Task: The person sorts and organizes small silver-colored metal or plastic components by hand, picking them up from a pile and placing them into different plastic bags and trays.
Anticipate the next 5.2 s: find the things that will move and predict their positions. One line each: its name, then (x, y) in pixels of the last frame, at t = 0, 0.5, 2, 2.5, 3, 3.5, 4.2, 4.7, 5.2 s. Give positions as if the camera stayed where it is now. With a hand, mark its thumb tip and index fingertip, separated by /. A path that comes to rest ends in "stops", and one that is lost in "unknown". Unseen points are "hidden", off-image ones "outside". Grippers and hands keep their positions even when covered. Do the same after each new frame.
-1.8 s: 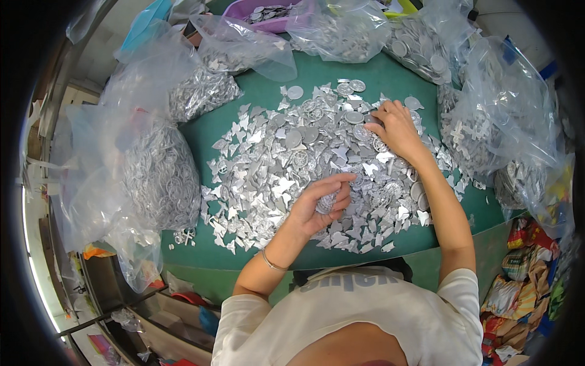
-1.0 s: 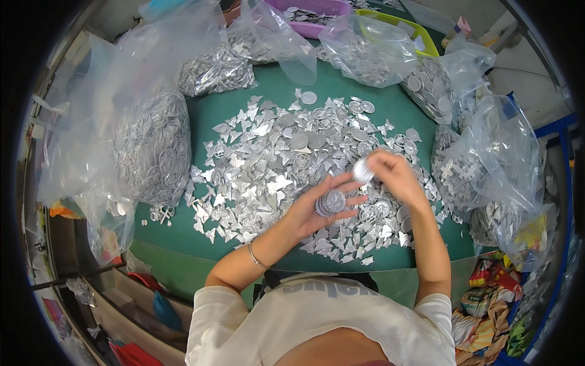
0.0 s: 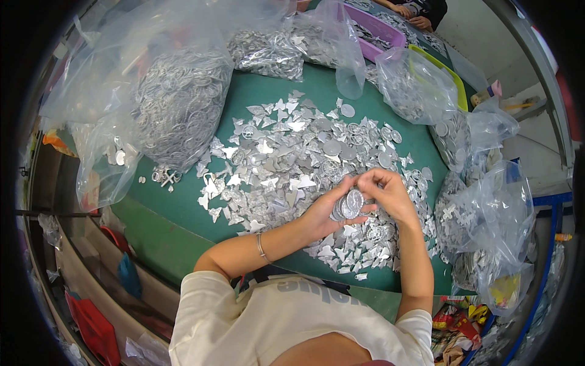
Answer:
stack of silver medallions: (348, 205) (348, 208) (340, 191) (343, 198) (344, 200) (348, 211) (267, 224) (117, 158) (113, 166)
left hand: (350, 177)/(365, 182) (355, 185)/(370, 184) (328, 163)/(355, 163) (350, 183)/(358, 175) (344, 174)/(359, 177) (352, 192)/(361, 190) (270, 186)/(275, 187) (91, 149)/(100, 136) (127, 172)/(123, 159)
right hand: (360, 186)/(359, 184) (372, 153)/(372, 151) (357, 172)/(358, 160) (346, 113)/(354, 106) (353, 199)/(356, 181) (379, 188)/(387, 168) (373, 227)/(372, 220) (377, 224)/(374, 219) (389, 231)/(387, 225)

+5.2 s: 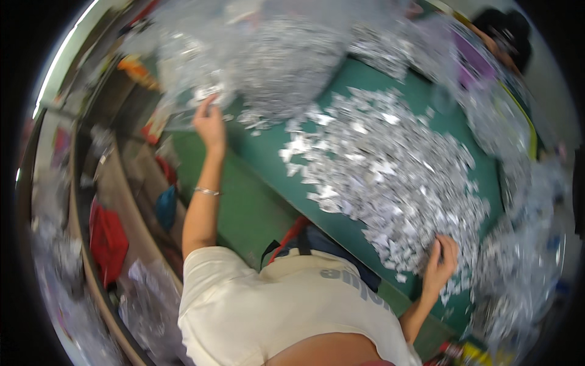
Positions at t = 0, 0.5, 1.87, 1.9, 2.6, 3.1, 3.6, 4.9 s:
small bunch of silver discs: hidden hidden (445, 264) (444, 265) (459, 257) (477, 236) hidden hidden
left hand: (214, 107)/(215, 94) (248, 134)/(254, 123) (411, 222)/(425, 219) (410, 223)/(424, 220) (405, 223)/(420, 226) (435, 204)/(445, 198) (451, 181)/(462, 175) (426, 253)/(432, 257)
right hand: (439, 243)/(439, 237) (416, 237)/(419, 225) (438, 263)/(447, 266) (439, 263)/(448, 266) (456, 249)/(456, 249) (475, 231)/(474, 230) (474, 233)/(470, 229) (475, 213)/(484, 213)

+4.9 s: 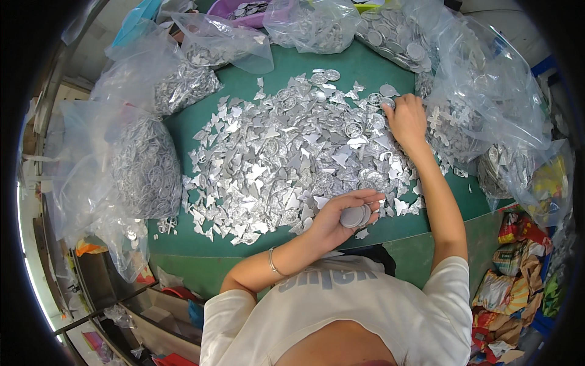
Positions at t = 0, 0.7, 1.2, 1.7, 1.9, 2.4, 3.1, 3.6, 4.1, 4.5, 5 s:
stack of plain silver discs: (355, 216) (351, 211) (355, 214) (357, 213) (357, 212) (358, 212) (356, 213) (349, 226) (357, 213) (312, 260) (306, 257)
small bunch of silver discs: hidden (387, 124) (387, 91) (395, 95) (392, 100) (415, 94) (400, 117) (415, 167) (395, 202) (359, 222) (311, 238)
left hand: (361, 196)/(374, 191) (362, 193)/(375, 186) (369, 195)/(381, 189) (371, 196)/(384, 186) (371, 194)/(384, 184) (372, 193)/(385, 183) (371, 195)/(384, 185) (375, 213)/(391, 209) (361, 182)/(373, 189) (304, 241)/(316, 229) (324, 254)/(306, 241)
right hand: (386, 107)/(396, 97) (381, 123)/(387, 114) (385, 93)/(391, 85) (396, 89)/(400, 85) (392, 95)/(397, 93) (421, 88)/(421, 91) (395, 117)/(400, 104) (418, 147)/(412, 156) (394, 180)/(390, 181) (348, 204)/(345, 200) (303, 217)/(291, 226)

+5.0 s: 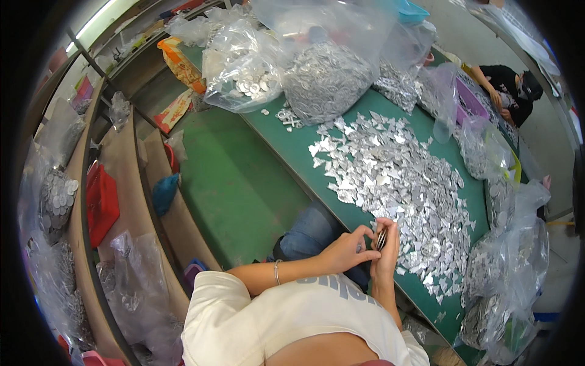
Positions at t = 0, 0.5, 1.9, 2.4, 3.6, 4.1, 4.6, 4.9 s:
stack of plain silver discs: (360, 247) (352, 214) (362, 235) (393, 248) (556, 203) (528, 210) (523, 190) (523, 200)
small bunch of silver discs: (381, 239) (371, 217) (436, 260) hidden hidden hidden hidden hidden
left hand: (376, 257)/(371, 239) (352, 216)/(351, 218) (370, 216)/(382, 227) (398, 222)/(409, 236) (356, 210)/(363, 209) (354, 212)/(362, 212) stops
right hand: (395, 223)/(379, 221) (376, 218)/(377, 206) (433, 256)/(442, 253) (386, 260)/(400, 242) (556, 199)/(557, 203) (526, 208)/(529, 212) (523, 190)/(521, 194) (523, 200)/(524, 202)

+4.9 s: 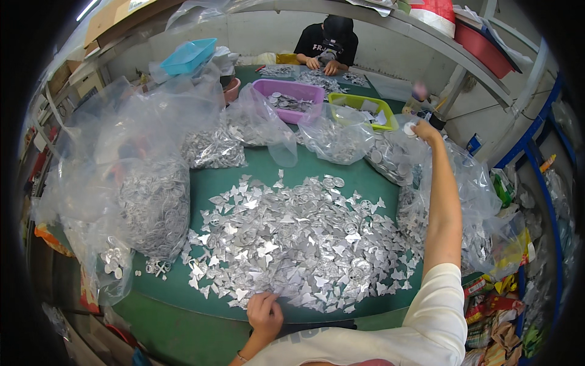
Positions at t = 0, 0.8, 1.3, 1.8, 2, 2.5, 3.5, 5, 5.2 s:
stack of plain silver discs: (410, 129) (421, 112) (427, 102) (428, 120) (424, 129) hidden hidden hidden hidden
few flat silver pieces: hidden hidden hidden hidden hidden hidden hidden (385, 270) (363, 276)
clear plastic bag of silver discs: (395, 153) (396, 154) (397, 151) (404, 151) (401, 152) (399, 156) (401, 148) (400, 168) (400, 168)
left hand: (272, 301)/(276, 296) (272, 302)/(276, 297) (271, 303)/(276, 297) (274, 303)/(278, 297) (272, 303)/(276, 297) (271, 305)/(276, 298) (272, 303)/(276, 297) (325, 267)/(329, 258) (337, 287)/(342, 287)
right hand: (411, 129)/(413, 129) (404, 122)/(408, 121) (428, 99)/(425, 97) (428, 120)/(427, 121) (419, 127)/(420, 129) (408, 142)/(411, 140) (446, 115)/(444, 116) (377, 271)/(381, 270) (357, 274)/(364, 270)

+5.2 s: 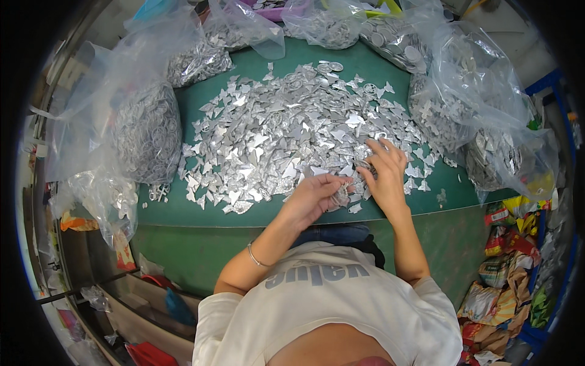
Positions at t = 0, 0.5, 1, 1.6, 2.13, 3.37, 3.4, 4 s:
bunch of silver openwork pendants: (341, 195) (340, 200) (339, 199) (331, 206) (328, 204) (317, 205) (318, 206) (307, 205)
few flat silver pieces: (371, 169) (363, 199) (370, 189) (369, 164) (398, 123) (429, 181) (428, 182) (376, 185)
left hand: (338, 181)/(345, 181) (337, 181)/(356, 182) (336, 179)/(353, 177) (324, 182)/(338, 189) (322, 181)/(335, 187) (315, 179)/(324, 189) (315, 178)/(324, 189) (294, 178)/(317, 173)
right hand: (363, 167)/(372, 163) (346, 203)/(348, 191) (353, 191)/(358, 183) (362, 166)/(370, 157) (387, 121)/(389, 118) (437, 159)/(432, 166) (437, 160)/(432, 169) (373, 158)/(360, 160)

